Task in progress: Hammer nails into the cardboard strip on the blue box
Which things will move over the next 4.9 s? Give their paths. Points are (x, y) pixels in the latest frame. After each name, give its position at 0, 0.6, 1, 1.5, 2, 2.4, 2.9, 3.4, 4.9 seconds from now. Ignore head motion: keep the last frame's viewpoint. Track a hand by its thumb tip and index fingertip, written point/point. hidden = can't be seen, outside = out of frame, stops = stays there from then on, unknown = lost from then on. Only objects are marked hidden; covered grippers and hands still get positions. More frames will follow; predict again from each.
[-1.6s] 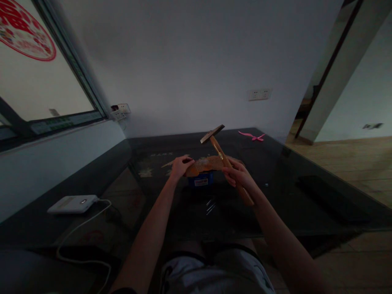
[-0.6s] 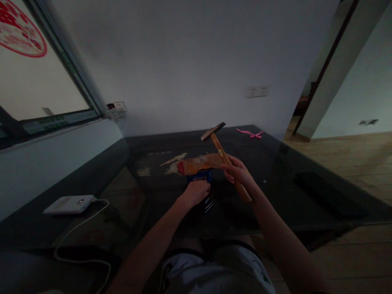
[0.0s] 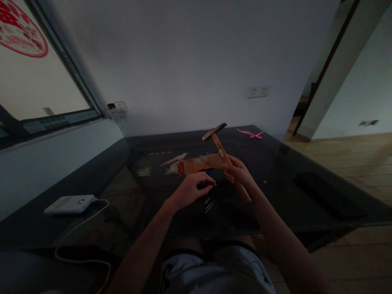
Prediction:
wooden-handled hammer: (224, 158) (222, 158) (220, 159) (218, 160) (217, 160) (217, 160) (217, 163) (218, 161) (223, 158)
small metal nail: (214, 184) (192, 154) (193, 158) (194, 158) (193, 159) (194, 158) (194, 159) (195, 159) hidden
left hand: (211, 186)/(215, 184) (193, 153)/(194, 152) (193, 157)/(193, 156) (194, 158)/(194, 157) (194, 159)/(194, 157) (193, 159)/(194, 158) (194, 160)/(194, 158) (193, 159)/(194, 158) (193, 157)/(192, 153)
right hand: (222, 165)/(219, 157) (219, 167)/(216, 159) (218, 168)/(215, 159) (218, 170)/(213, 159) (218, 170)/(209, 161) (217, 170)/(209, 160) (217, 171)/(209, 161) (218, 172)/(209, 162) (221, 168)/(217, 156)

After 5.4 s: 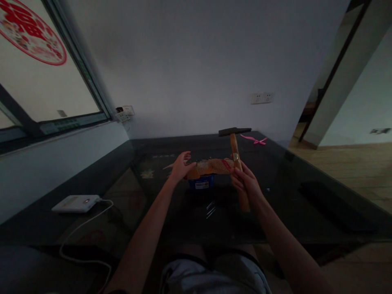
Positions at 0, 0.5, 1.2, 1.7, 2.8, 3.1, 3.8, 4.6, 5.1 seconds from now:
wooden-handled hammer: (238, 163) (226, 165) (219, 168) (221, 167) (237, 165) stops
small metal nail: hidden hidden hidden hidden hidden hidden (204, 198) (198, 165) (199, 161)
left hand: (194, 164)/(191, 155) (197, 164)/(196, 163) (196, 164)/(196, 163) (196, 164)/(196, 163) (212, 204)/(210, 202) (210, 204)/(210, 201) (203, 198)/(201, 199) (197, 168)/(199, 167) (199, 160)/(198, 160)
right hand: (235, 169)/(231, 159) (223, 174)/(219, 164) (220, 175)/(211, 168) (221, 175)/(212, 168) (233, 171)/(231, 165) stops

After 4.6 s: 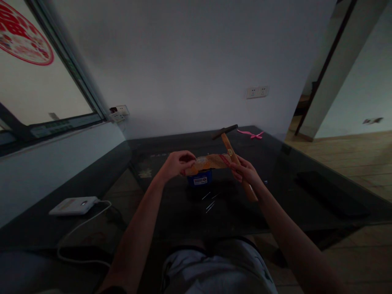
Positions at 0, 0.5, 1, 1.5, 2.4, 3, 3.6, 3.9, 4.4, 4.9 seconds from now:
wooden-handled hammer: (235, 158) (233, 160) (227, 158) (220, 163) (220, 160) (219, 161) (221, 165) (223, 162) (231, 160) (219, 162)
left hand: (195, 163)/(196, 162) (197, 156)/(195, 155) (196, 158)/(196, 157) (196, 159)/(197, 158) (197, 160)/(197, 159) (197, 161)/(197, 159) (197, 161)/(197, 159) (197, 161)/(197, 157) (190, 159)/(190, 153) (194, 160)/(195, 158)
right hand: (231, 164)/(228, 158) (229, 165)/(226, 158) (225, 166)/(221, 156) (219, 170)/(212, 160) (219, 171)/(211, 160) (218, 172)/(212, 163) (219, 174)/(212, 165) (221, 171)/(217, 158) (227, 168)/(224, 157) (218, 172)/(213, 160)

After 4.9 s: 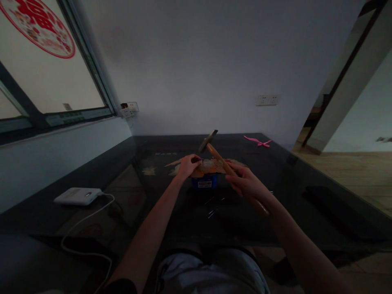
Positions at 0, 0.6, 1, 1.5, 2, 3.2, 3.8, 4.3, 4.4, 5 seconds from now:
wooden-handled hammer: (227, 167) (225, 170) (226, 171) (237, 170) (248, 170) (249, 173) stops
small metal nail: hidden hidden hidden hidden hidden hidden (215, 194) (216, 188) (215, 186) (200, 168)
left hand: (200, 162)/(201, 161) (200, 163)/(200, 161) (200, 163)/(201, 161) (200, 163)/(201, 161) (200, 160)/(202, 157) (212, 196)/(213, 196) (216, 192)/(215, 189) (215, 190)/(215, 185) (215, 190)/(215, 184) (203, 169)/(200, 169)
right hand: (226, 177)/(220, 165) (222, 179)/(216, 168) (223, 179)/(217, 168) (234, 179)/(230, 163) (246, 177)/(242, 166) (243, 179)/(241, 170) stops

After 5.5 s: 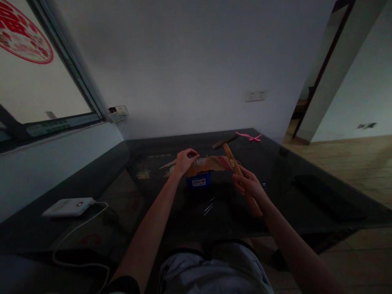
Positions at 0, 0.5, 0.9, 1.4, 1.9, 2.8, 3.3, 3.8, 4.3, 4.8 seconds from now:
wooden-handled hammer: (238, 170) (236, 171) (235, 171) (234, 172) (231, 167) (224, 167) (224, 165) (222, 165) (222, 167) (221, 171)
right hand: (233, 176)/(230, 167) (232, 176)/(230, 170) (232, 177)/(228, 168) (230, 179)/(226, 168) (227, 174)/(223, 162) (220, 176)/(215, 163) (221, 174)/(216, 162) (221, 176)/(213, 161) (221, 177)/(214, 164) (219, 180)/(211, 169)

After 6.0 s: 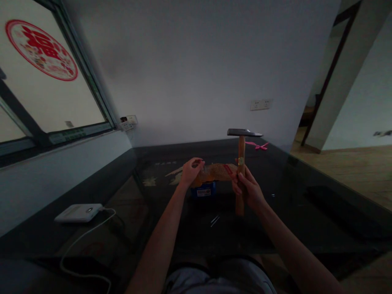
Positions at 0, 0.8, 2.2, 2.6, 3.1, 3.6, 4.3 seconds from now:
wooden-handled hammer: (241, 167) (242, 170) (242, 170) (237, 168) (231, 170) (232, 168) (231, 175)
small metal nail: hidden (222, 208) (207, 166) stops
left hand: (204, 162)/(202, 160) (225, 207)/(223, 205) (206, 166)/(206, 166) stops
right hand: (237, 173)/(236, 161) (238, 174)/(237, 165) (237, 175)/(236, 167) (232, 176)/(227, 165) (231, 179)/(222, 170) (231, 179)/(222, 168) (232, 183)/(221, 171)

